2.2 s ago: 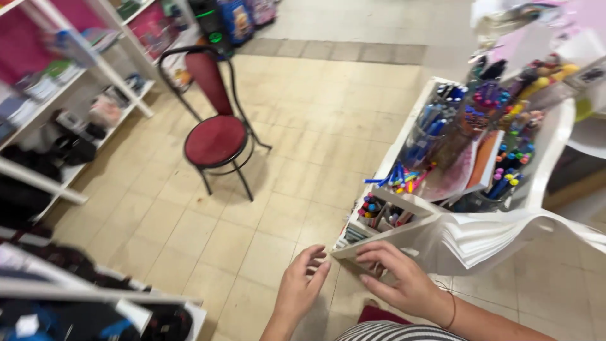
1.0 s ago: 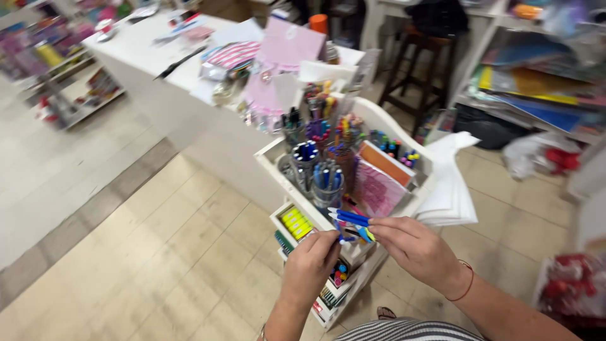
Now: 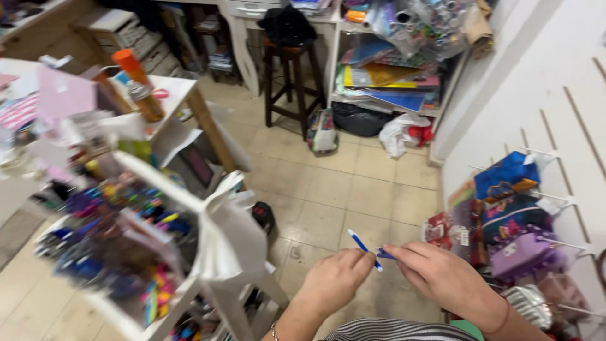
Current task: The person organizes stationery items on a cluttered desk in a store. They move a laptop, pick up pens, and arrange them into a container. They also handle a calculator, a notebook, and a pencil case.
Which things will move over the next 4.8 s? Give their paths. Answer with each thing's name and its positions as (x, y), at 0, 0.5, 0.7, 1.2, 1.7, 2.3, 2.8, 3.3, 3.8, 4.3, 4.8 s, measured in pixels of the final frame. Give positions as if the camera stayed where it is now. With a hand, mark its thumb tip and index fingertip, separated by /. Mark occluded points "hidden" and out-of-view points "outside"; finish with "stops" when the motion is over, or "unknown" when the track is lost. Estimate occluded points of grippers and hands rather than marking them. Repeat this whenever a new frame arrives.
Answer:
bunch of blue pens: (386, 254) (403, 137) (398, 90) hidden hidden (192, 15) outside (52, 27) (52, 41) (50, 55) (53, 51)
pair of blue pens: (365, 249) (397, 135) (395, 86) (357, 38) (290, 23) outside (120, 3) (66, 22) outside (57, 16) (50, 17)
left hand: (362, 275)/(372, 259) (392, 158)/(394, 147) (387, 109)/(389, 100) (357, 61)/(357, 54) (296, 45)/(292, 42) (192, 29)/(188, 26) (131, 37)/(123, 33) (75, 54)/(67, 51) (79, 34)/(67, 30) (66, 45)/(59, 46) (64, 62)/(59, 65)
right hand: (400, 267)/(384, 247) (403, 157)/(389, 143) (396, 109)/(388, 99) (362, 62)/(353, 55) (299, 51)/(289, 47) (199, 18)/(194, 17) outside (48, 26)/(41, 23) (49, 41)/(46, 43) (41, 53)/(35, 57) (36, 48)/(32, 50)

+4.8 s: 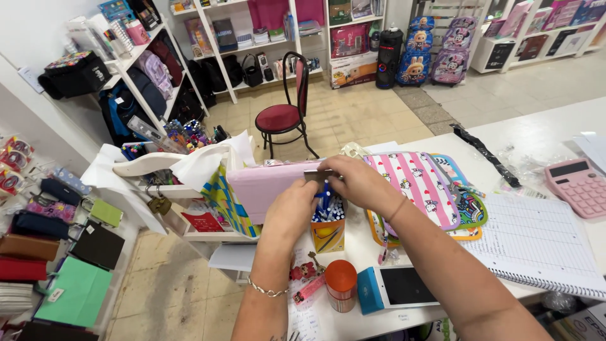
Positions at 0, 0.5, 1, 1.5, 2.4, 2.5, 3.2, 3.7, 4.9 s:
pair of blue pens: (320, 197) (325, 189) (311, 186) (329, 194) hidden hidden hidden hidden hidden
left hand: (315, 201)/(314, 194) (324, 196)/(326, 182) (313, 193)/(308, 183) (314, 204)/(313, 179) (316, 201)/(311, 193) (316, 197)/(313, 189) (309, 212)/(304, 197) (321, 224)/(314, 210) (313, 219)/(317, 209)
right hand: (330, 179)/(318, 171) (325, 206)/(323, 180) (335, 196)/(335, 168) (335, 208)/(329, 199) (337, 212)/(334, 190) (338, 211)/(333, 191) (331, 215)/(327, 210) (332, 196)/(329, 187) (333, 215)/(326, 208)

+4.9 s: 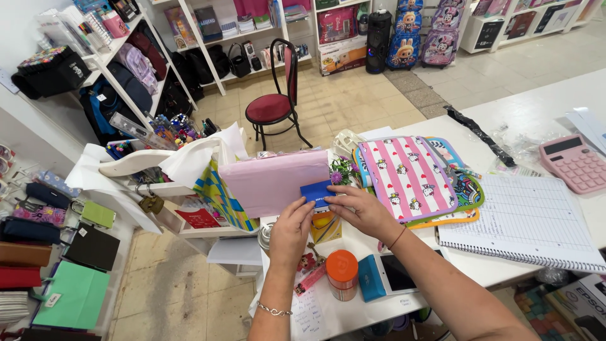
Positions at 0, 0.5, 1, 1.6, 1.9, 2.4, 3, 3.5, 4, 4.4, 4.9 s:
left hand: (311, 211)/(314, 201) (312, 215)/(316, 202) (312, 216)/(312, 201) (312, 233)/(310, 217) (350, 259)/(352, 246) outside outside outside outside outside outside
right hand: (331, 207)/(324, 200) (331, 211)/(323, 201) (330, 210)/(324, 198) (355, 227)/(346, 216) (389, 247)/(382, 238) outside/(591, 336) outside outside (598, 149)/(576, 153) (581, 166)/(556, 161) outside

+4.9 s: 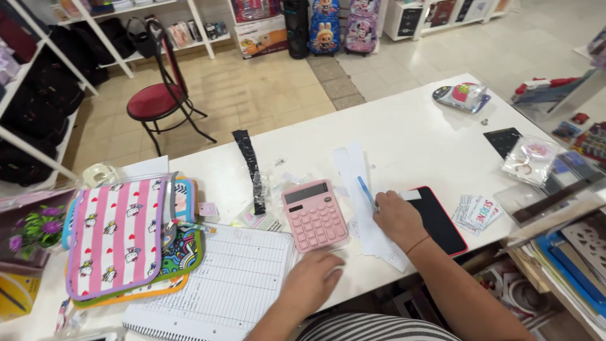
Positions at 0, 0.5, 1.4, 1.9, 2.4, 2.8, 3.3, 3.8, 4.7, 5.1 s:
light blue ballpoint pen: (366, 192) (368, 197) (416, 280) (428, 256) (420, 257) (437, 238) (431, 255) (385, 257) (385, 240) (367, 262)
white paper with handwritten notes: (379, 242) (379, 242) (383, 231) (390, 201) (385, 217) (387, 202) (382, 221) stops
smartphone in red case: (437, 222) (437, 222) (437, 222) (437, 222) (428, 213) (437, 199) (440, 207) stops
white paper strip: (357, 165) (357, 165) (349, 157) (342, 159) stops
left hand: (340, 272)/(343, 264) (376, 252)/(369, 221) (353, 213)/(366, 205) (364, 248)/(364, 234) (377, 230)/(377, 222) (376, 220)/(381, 208) (368, 263)/(366, 234) (319, 249)/(312, 235) (312, 262)/(302, 239) (309, 258)/(301, 238)
right hand: (378, 212)/(381, 208) (385, 225)/(386, 219) (391, 273)/(392, 251) (413, 228)/(417, 226) (405, 239)/(412, 228) (427, 220)/(432, 210) (414, 231)/(412, 216) (377, 244)/(378, 227) (371, 224)/(365, 214) (356, 242)/(345, 234)

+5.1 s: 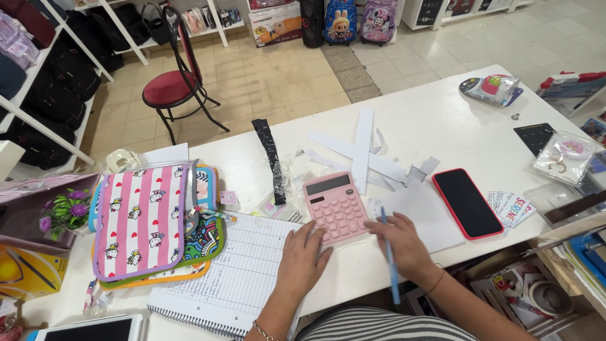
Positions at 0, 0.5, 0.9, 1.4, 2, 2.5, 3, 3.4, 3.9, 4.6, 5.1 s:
light blue ballpoint pen: (389, 256) (362, 250) (376, 264) (352, 265) (360, 277) (350, 263) (421, 251) (435, 206) (416, 204) stops
right hand: (378, 236)/(367, 228) (362, 234)/(346, 236) (368, 245)/(358, 247) (345, 249)/(339, 247) (354, 260)/(347, 259) (341, 248)/(334, 242) (400, 229)/(391, 217) (398, 196)/(398, 212) (382, 199)/(391, 211) (384, 201)/(392, 212) (386, 204)/(396, 214)

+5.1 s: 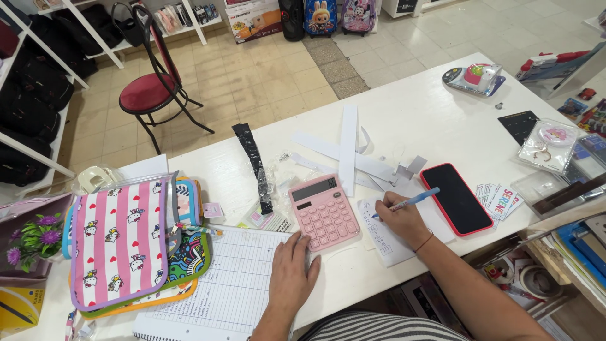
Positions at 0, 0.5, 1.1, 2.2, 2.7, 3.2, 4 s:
light blue ballpoint pen: (406, 203) (408, 203) (415, 203) (360, 263) (383, 256) (389, 249) (435, 222)
right hand: (378, 205)/(388, 214) (380, 205)/(393, 214) (377, 209)/(390, 220) (344, 244)/(334, 238) (372, 235)/(356, 226) (373, 225)/(354, 225) (400, 203)/(399, 195)

